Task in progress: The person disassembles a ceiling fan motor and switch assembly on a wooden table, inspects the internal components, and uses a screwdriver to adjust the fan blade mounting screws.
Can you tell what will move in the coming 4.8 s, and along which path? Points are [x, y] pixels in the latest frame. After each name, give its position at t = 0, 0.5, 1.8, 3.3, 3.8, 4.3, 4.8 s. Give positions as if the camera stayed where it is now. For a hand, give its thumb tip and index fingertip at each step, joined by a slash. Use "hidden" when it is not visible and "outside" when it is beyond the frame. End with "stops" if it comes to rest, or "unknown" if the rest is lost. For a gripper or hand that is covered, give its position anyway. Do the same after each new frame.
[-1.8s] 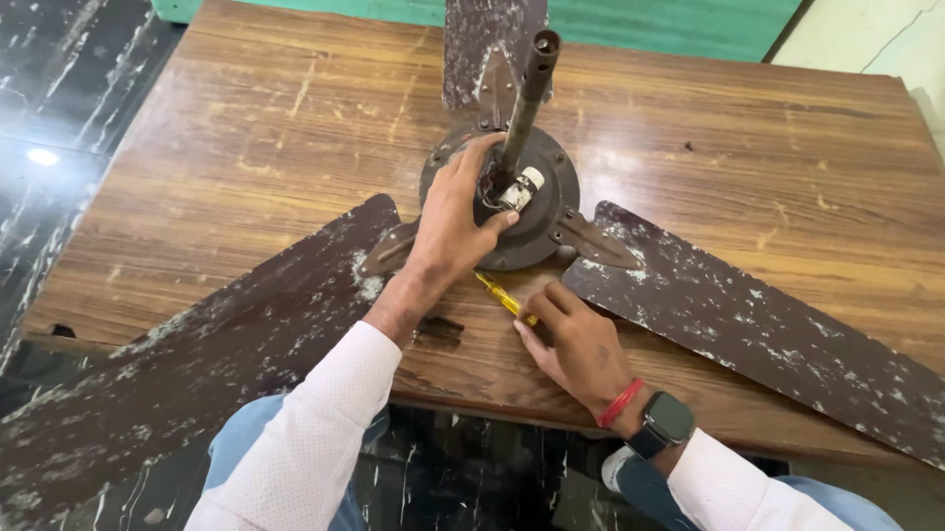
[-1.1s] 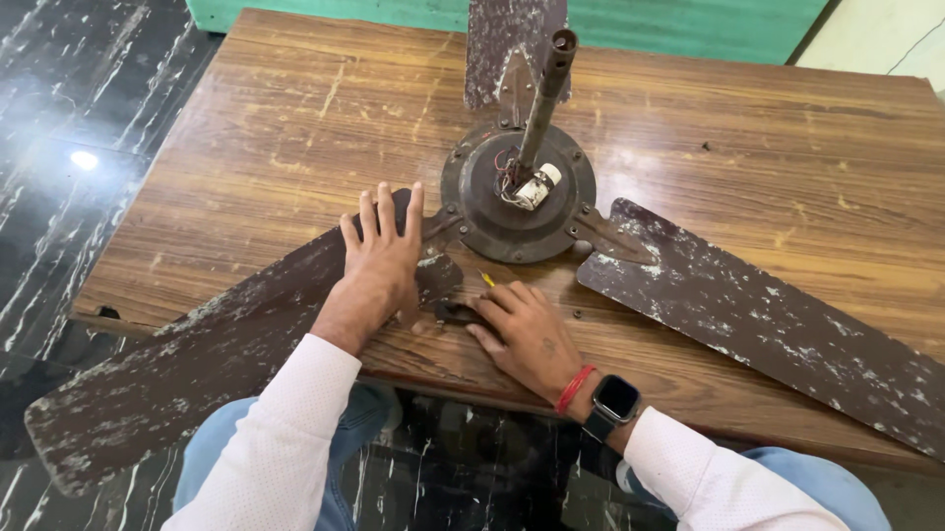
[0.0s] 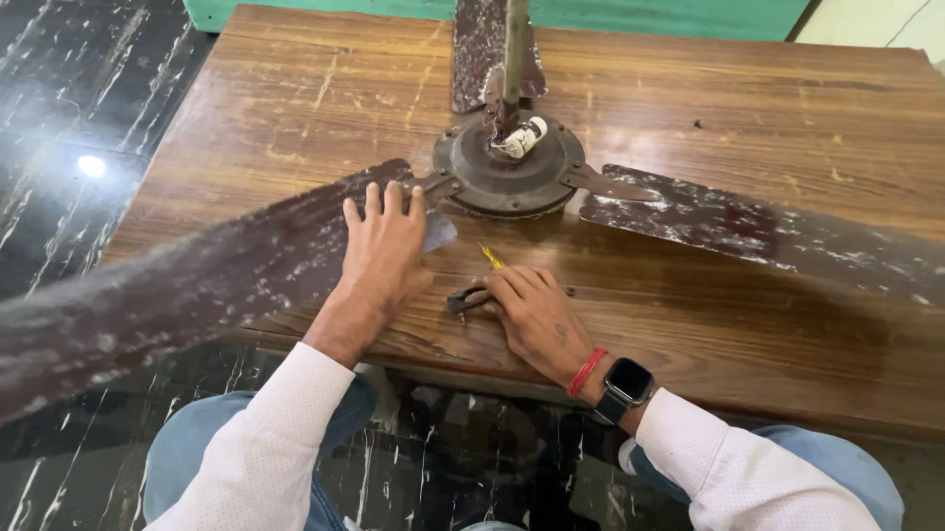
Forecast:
black fan shackle clamp: [468, 299] [471, 300] [481, 313] [652, 46] outside outside outside
left hand: [417, 270]/[414, 183] [390, 260]/[406, 189] [427, 286]/[408, 289] outside outside outside outside
right hand: [488, 308]/[485, 286] [493, 307]/[485, 282] [493, 325]/[485, 293] [636, 67]/[648, 21] [614, 21]/outside [563, 17]/outside [558, 24]/outside

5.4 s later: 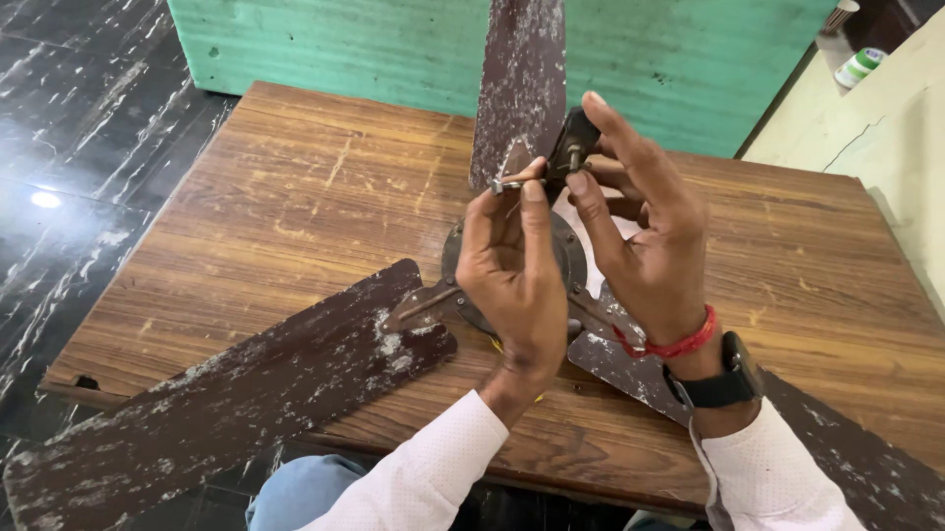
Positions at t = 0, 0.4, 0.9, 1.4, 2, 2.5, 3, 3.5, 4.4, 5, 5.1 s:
steel hex bolt: [512, 186] [521, 188] [526, 188] [533, 192] [540, 194] [539, 194] [556, 198] [559, 195] [555, 194] hidden hidden
left hand: [532, 192]/[532, 170] [540, 195]/[540, 171] [545, 199]/[537, 172] [553, 201]/[542, 174] [558, 204]/[547, 175] [553, 200]/[541, 172] [556, 208]/[545, 173] [532, 180]/[527, 138] [548, 182]/[543, 135] [561, 186]/[555, 139] [562, 188]/[554, 139]
right hand: [569, 184]/[594, 107] [574, 179]/[597, 109] [577, 176]/[602, 111] [575, 176]/[597, 113] [574, 178]/[595, 114] [568, 181]/[590, 114] [549, 226]/[590, 114] [550, 219]/[591, 112] [547, 212]/[597, 105] [554, 191]/[578, 120] [564, 209]/[581, 133]

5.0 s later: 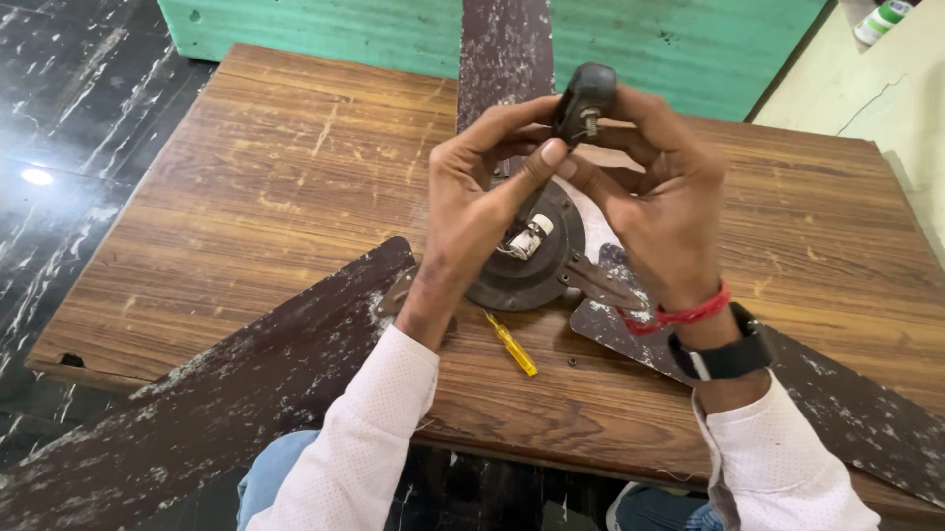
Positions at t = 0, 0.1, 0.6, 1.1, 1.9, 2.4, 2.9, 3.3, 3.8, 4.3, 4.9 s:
black fan shackle clamp: [583, 105] [573, 105] [585, 107] [587, 106] [587, 108] [582, 108] [590, 102] [601, 100] [604, 98] [608, 98] [613, 97]
small dark nut: [571, 361] [571, 361] [571, 361] [593, 290] [649, 108] hidden hidden hidden hidden hidden hidden
left hand: [563, 153]/[556, 101] [564, 156]/[555, 101] [583, 149]/[566, 94] [578, 147]/[570, 93] [571, 147]/[565, 95] [569, 146]/[570, 99] [578, 143]/[573, 99] [581, 143]/[577, 100] [586, 140]/[578, 99] stops
right hand: [555, 158]/[582, 78] [566, 178]/[585, 93] [571, 346]/[568, 335] [567, 356]/[567, 350] [636, 125]/[635, 102] [610, 108]/[601, 82] [604, 100]/[578, 82] [619, 89]/[582, 85] [622, 89]/[587, 83] [627, 87]/[586, 81] [630, 87]/[591, 86]

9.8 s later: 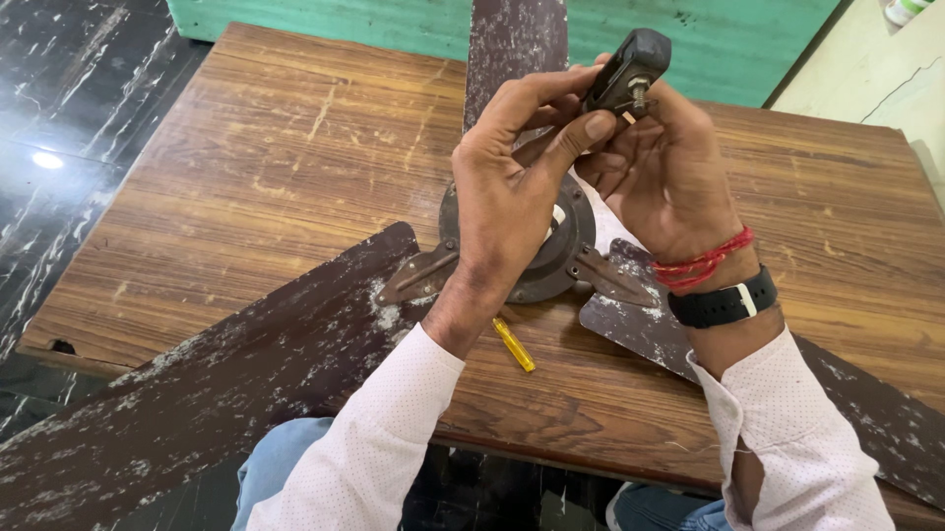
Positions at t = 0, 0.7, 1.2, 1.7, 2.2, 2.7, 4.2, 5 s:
right hand: [642, 70]/[606, 72] [640, 69]/[605, 68] [640, 70]/[606, 67] [636, 69]/[604, 67] [637, 69]/[605, 69] [637, 70]/[606, 69] [642, 60]/[601, 67] [662, 75]/[638, 86]

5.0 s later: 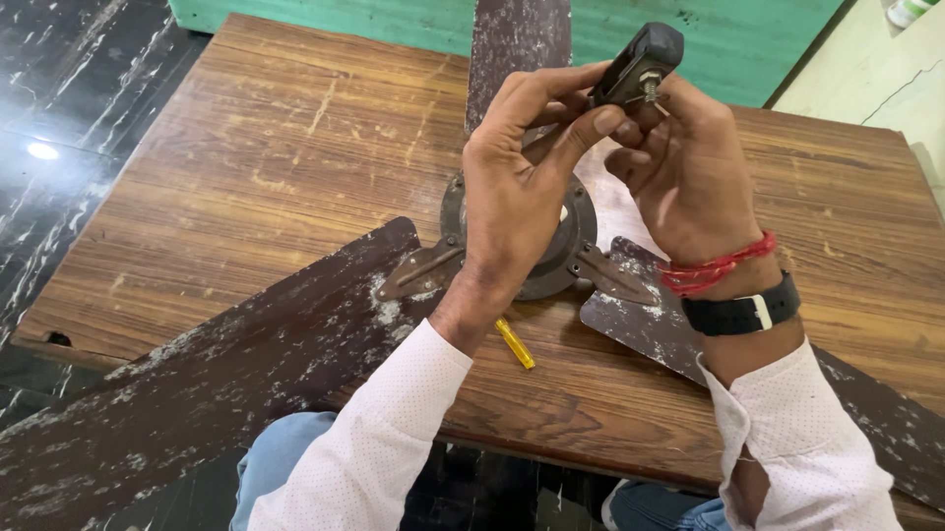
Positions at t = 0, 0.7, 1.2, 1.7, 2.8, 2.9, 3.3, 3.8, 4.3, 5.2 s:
black fan shackle clamp: [638, 68] [625, 79] [612, 88] [620, 87] stops
left hand: [612, 122]/[604, 76] [607, 127]/[602, 70] [562, 86]/[598, 84] [574, 98]/[591, 85] [569, 99]/[587, 69] [571, 100]/[593, 72] [571, 106]/[597, 72] [572, 133]/[587, 69] [569, 136]/[585, 77] [570, 124]/[592, 77]
right hand: [664, 75]/[640, 86] [653, 118]/[656, 95] [574, 142]/[598, 149] [589, 136]/[573, 171] [603, 128]/[561, 155] [606, 127]/[567, 150] [576, 131]/[582, 159] [572, 128]/[591, 148] [566, 137]/[581, 161] [588, 129]/[561, 174]

